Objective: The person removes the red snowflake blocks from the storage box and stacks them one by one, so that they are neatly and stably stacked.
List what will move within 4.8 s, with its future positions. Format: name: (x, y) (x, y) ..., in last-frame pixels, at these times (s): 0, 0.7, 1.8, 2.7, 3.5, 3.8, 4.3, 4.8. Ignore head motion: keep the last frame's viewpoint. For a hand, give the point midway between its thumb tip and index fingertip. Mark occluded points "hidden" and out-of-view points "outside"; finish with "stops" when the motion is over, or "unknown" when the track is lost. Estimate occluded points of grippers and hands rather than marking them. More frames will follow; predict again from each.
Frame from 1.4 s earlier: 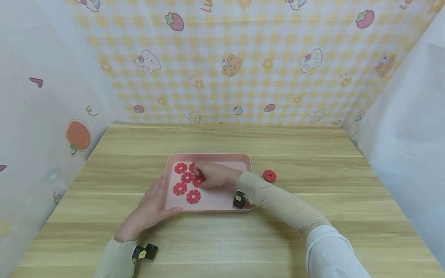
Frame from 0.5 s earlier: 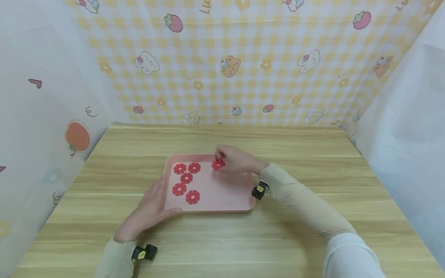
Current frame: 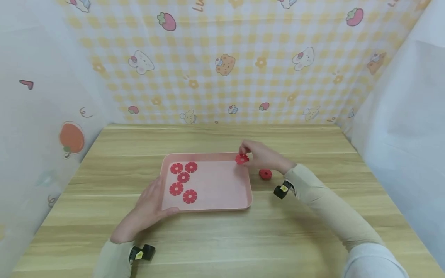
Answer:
red snowflake block: (242, 159) (265, 169) (264, 174) stops
right hand: (239, 161) (264, 170) (255, 166) (209, 163) (181, 178) (179, 180) (176, 181) (178, 177)

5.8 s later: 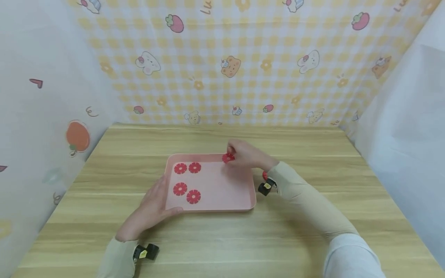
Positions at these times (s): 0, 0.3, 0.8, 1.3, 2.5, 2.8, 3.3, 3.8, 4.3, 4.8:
red snowflake block: (228, 158) (247, 160) (268, 171) stops
red snowflake block: (193, 197) (193, 197) (193, 197) (193, 197) (193, 197) (193, 197) (193, 196) (199, 182) stops
right hand: (227, 159) (246, 161) (267, 172) (270, 175) (206, 170) (191, 177) (190, 192) (196, 181) (192, 185) (193, 184)

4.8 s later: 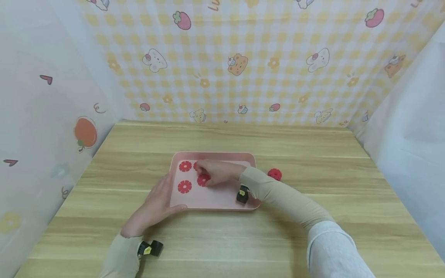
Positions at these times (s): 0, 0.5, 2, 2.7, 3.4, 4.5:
red snowflake block: (204, 180) (211, 172) (276, 171) (276, 172) stops
right hand: (198, 182) (206, 175) (272, 169) (272, 171) (253, 158) (206, 169)

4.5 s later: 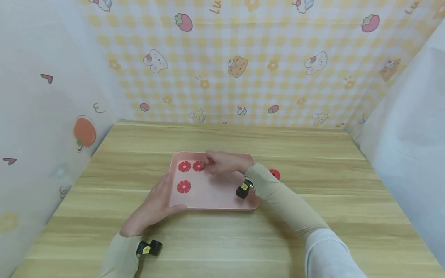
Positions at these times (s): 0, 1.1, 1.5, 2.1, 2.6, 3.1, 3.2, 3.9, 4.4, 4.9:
red snowflake block: (199, 166) (199, 173) (198, 173) (208, 176) (209, 177) (210, 177) (210, 177) (210, 176) (208, 174) (217, 166)
red snowflake block: (184, 166) (184, 166) (188, 167) (199, 171) stops
red snowflake block: (184, 186) (184, 186) (184, 186) (184, 186) (186, 186) (194, 183) stops
right hand: (206, 169) (192, 171) (191, 174) (202, 179) (192, 186) (200, 175) (201, 172) (205, 177) (204, 176) (213, 166)

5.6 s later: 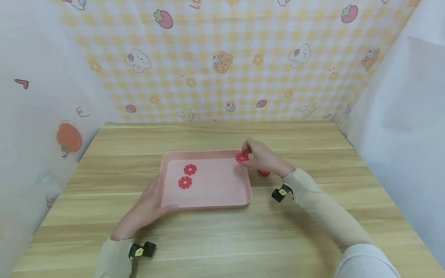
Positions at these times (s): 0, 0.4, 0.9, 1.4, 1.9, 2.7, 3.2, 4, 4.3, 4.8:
red snowflake block: (242, 157) (260, 162) (265, 166) stops
right hand: (240, 159) (258, 162) (263, 167) (262, 165) (251, 161) (217, 160) (195, 163) (186, 172) stops

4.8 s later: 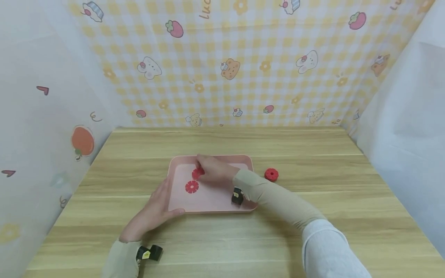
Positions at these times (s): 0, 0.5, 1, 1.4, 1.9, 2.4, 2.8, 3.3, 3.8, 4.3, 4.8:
red snowflake block: (198, 174) (205, 163) (227, 157) (255, 157) (270, 166) (272, 171) stops
right hand: (194, 174) (201, 164) (223, 157) (249, 158) (267, 167) (269, 172) (268, 168) (245, 160) (216, 162) (192, 174) (185, 187)

